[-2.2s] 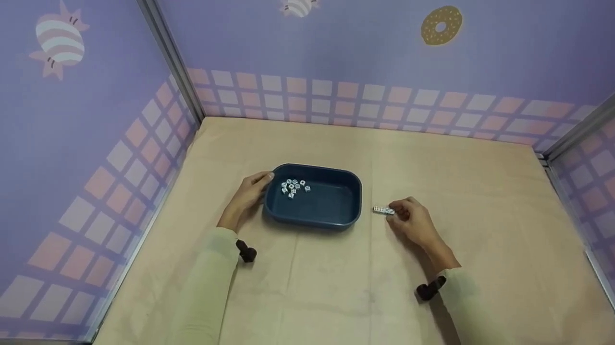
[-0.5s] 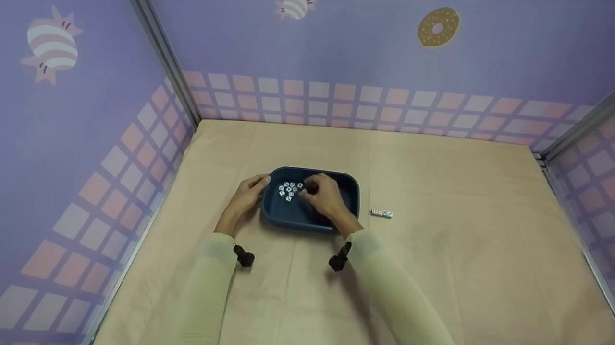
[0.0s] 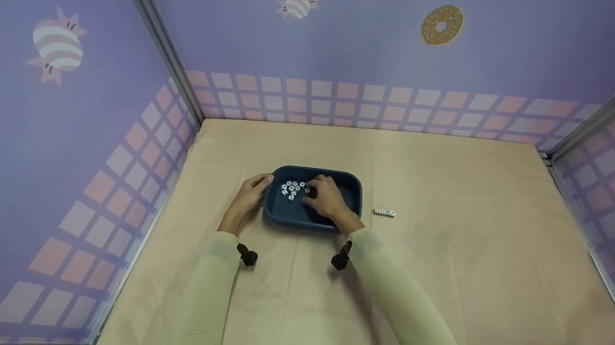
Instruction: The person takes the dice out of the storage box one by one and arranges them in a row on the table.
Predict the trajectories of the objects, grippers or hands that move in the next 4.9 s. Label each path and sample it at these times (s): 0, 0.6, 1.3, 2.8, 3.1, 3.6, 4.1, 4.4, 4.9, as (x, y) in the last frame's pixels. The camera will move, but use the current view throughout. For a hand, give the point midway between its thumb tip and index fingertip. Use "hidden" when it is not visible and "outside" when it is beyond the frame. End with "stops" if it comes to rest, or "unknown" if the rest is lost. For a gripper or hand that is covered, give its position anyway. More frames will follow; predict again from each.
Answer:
small white die: (307, 190) (310, 195) (317, 193) (398, 214) stops
right hand: (300, 188) (305, 192) (313, 192) (394, 212) (392, 212) (391, 212) (390, 210) (377, 194) (321, 180)

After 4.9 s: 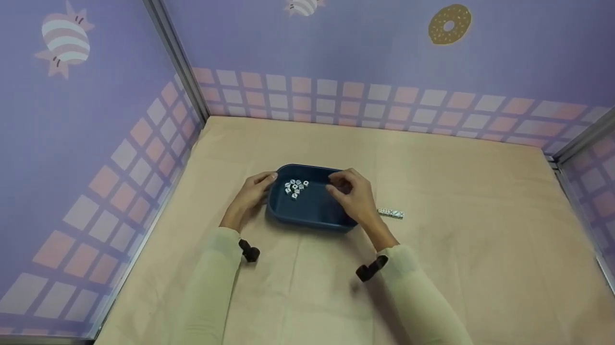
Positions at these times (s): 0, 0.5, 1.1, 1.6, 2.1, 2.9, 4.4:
small white die: (294, 196) (294, 196) (294, 196) (294, 197) (295, 198) (297, 200) (386, 197)
right hand: (325, 179) (297, 173) (293, 186) (290, 192) (291, 195) (294, 197) (381, 194)

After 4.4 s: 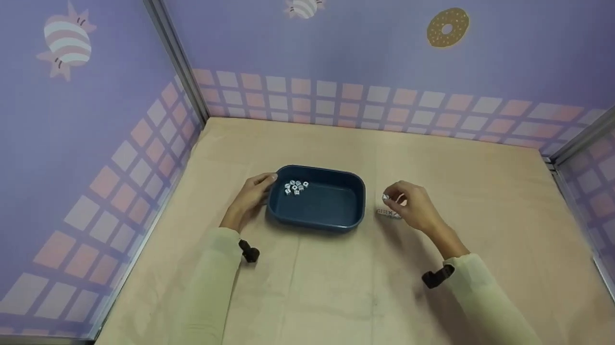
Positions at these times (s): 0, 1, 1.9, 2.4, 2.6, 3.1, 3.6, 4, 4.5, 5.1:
small white die: (385, 197) (405, 217) stops
right hand: (381, 195) (399, 214) (396, 208) (347, 185) (323, 183) (293, 177) (291, 187) (292, 192) (293, 194) (295, 199)

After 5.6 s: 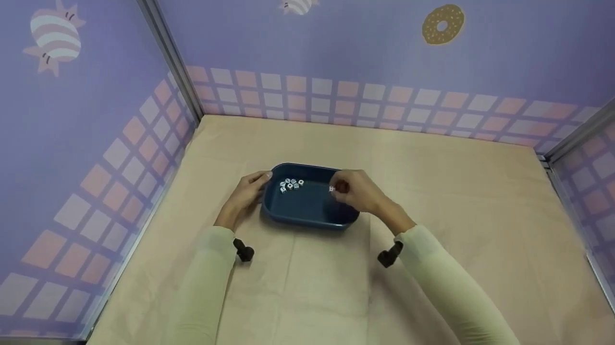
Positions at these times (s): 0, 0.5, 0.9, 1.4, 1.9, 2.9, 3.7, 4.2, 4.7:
small white die: (332, 189) (386, 191) (407, 209) (406, 215) (406, 216) hidden (405, 216) stops
right hand: (328, 187) (382, 189) (402, 207) (401, 213) (398, 212) (379, 188) (306, 168) (297, 172) (297, 175)

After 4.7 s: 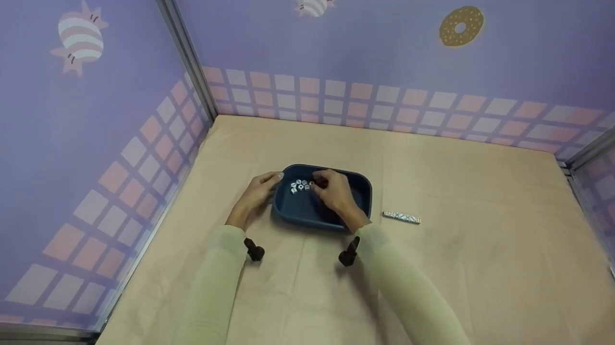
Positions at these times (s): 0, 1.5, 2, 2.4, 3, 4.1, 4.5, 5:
small white die: (312, 184) (311, 194) (336, 199) (382, 197) (427, 214) (423, 221) stops
right hand: (309, 177) (307, 192) (332, 197) (378, 196) (421, 211) (416, 218) (416, 217) (401, 199)

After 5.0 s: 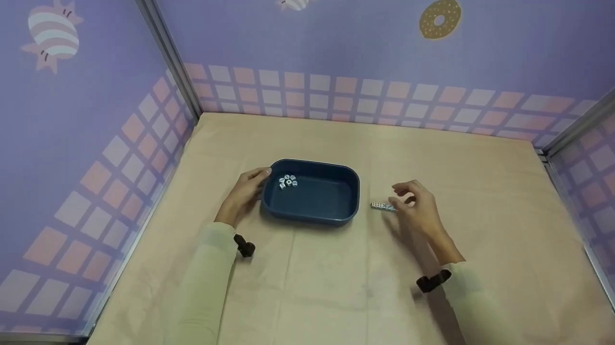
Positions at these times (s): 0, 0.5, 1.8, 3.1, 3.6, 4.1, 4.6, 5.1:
small white die: (294, 182) (294, 182) (295, 183) (297, 194) (298, 194) (298, 193) (299, 194) (339, 192)
right hand: (387, 190) (333, 168) (292, 178) (295, 191) (294, 191) (294, 192) (295, 193) (334, 191)

